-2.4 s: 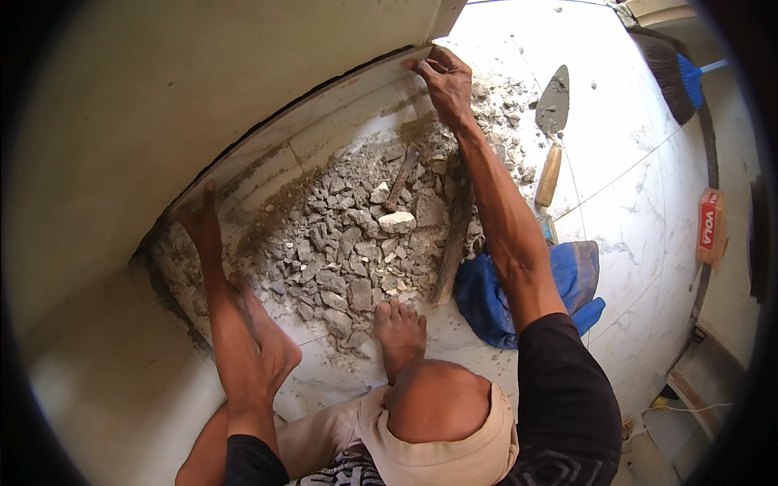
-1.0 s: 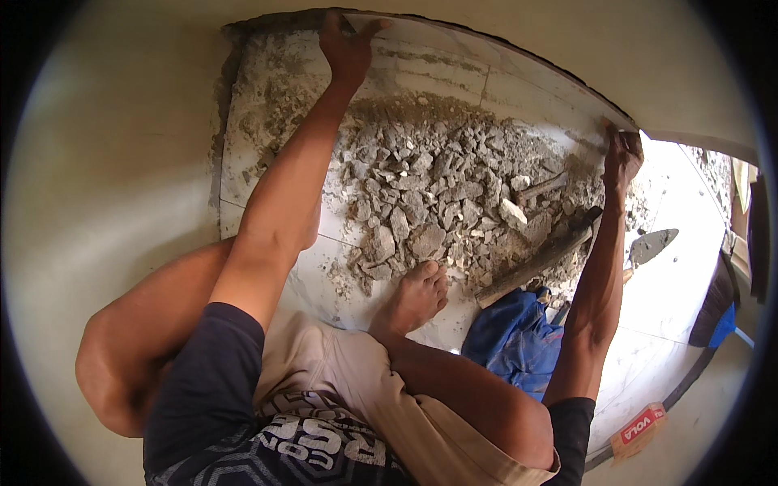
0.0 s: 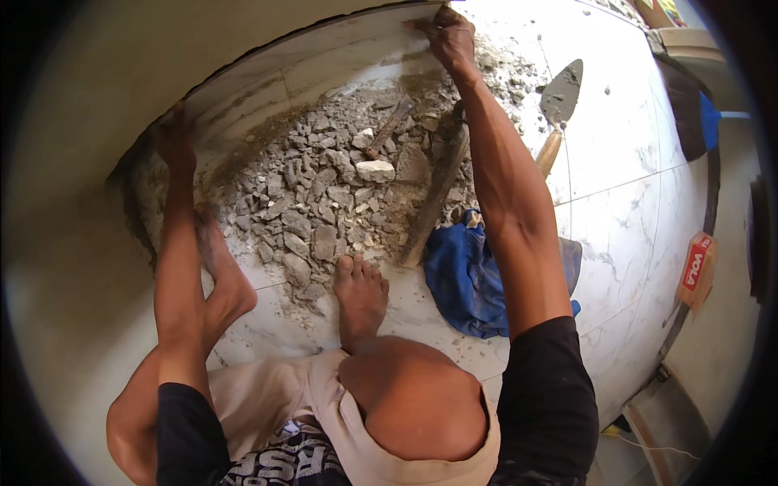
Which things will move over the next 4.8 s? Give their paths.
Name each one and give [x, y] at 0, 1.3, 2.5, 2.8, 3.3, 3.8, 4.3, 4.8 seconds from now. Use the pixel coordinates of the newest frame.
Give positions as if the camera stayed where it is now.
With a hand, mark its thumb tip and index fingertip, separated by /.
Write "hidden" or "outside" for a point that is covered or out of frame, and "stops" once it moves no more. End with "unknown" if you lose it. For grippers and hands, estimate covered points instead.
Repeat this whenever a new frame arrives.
white marble tile strip: [292, 52] [510, 239] [527, 297] [529, 296] [539, 296] stops
wooden-handled hatchet: [446, 170] [446, 170] [446, 170] [446, 170] [446, 170] [451, 159] [491, 148] [484, 120]
short metal chisel: [389, 128] [389, 128] [389, 128] [389, 128] [389, 128] [386, 111] [419, 42] [442, 28]
left hand: [180, 108]/[171, 107] [415, 174]/[403, 152] [438, 320]/[421, 312] [435, 325]/[417, 317] [376, 117]/[365, 121] [380, 127]/[369, 115] [425, 24]/[424, 33] [437, 7]/[438, 14]
right hand: [433, 21]/[425, 5] [599, 287]/[593, 286] [612, 269]/[610, 267] [612, 248]/[615, 251] [580, 228]/[586, 223] [437, 163]/[447, 165] [469, 141]/[458, 144] [453, 110]/[449, 115]

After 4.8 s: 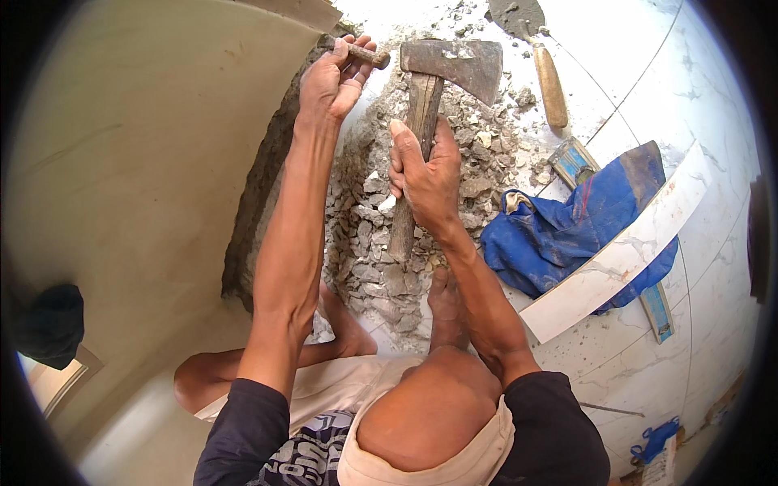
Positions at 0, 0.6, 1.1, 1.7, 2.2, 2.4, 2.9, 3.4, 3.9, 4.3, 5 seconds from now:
wooden-handled hatchet: [421, 119] [411, 115] [443, 109] [413, 97] [461, 123] [394, 96] [457, 119] [399, 92] [428, 115] [417, 117] [447, 114]
short metal chisel: [357, 52] [361, 47] [367, 42] [352, 44] [349, 44] [347, 44] [349, 41] [340, 42] [364, 65] [359, 55] [355, 52]
left hand: [337, 41]/[350, 40] [338, 36]/[352, 34] [347, 30]/[359, 29] [332, 34]/[343, 32] [330, 33]/[343, 34] [328, 34]/[340, 34] [328, 30]/[343, 30] [319, 33]/[333, 32] [345, 53]/[357, 55] [335, 43]/[344, 43] [338, 42]/[343, 43]
right hand: [397, 127]/[404, 131] [408, 113]/[391, 131] [420, 101]/[406, 122] [418, 93]/[400, 124] [466, 116]/[425, 131] [392, 93]/[385, 120] [443, 112]/[407, 129] [389, 98]/[381, 108] [412, 113]/[412, 135] [401, 114]/[398, 137] [448, 109]/[423, 143]

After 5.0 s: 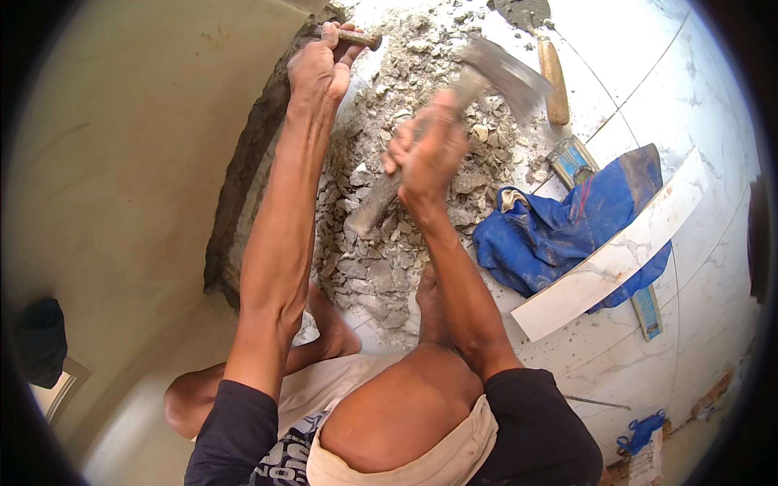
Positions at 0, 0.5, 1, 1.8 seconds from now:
wooden-handled hatchet: [450, 107] [476, 136] [389, 92] [445, 118]
right hand: [449, 101]/[419, 137] [470, 105]/[427, 128] [380, 88]/[378, 116] [405, 103]/[387, 123]

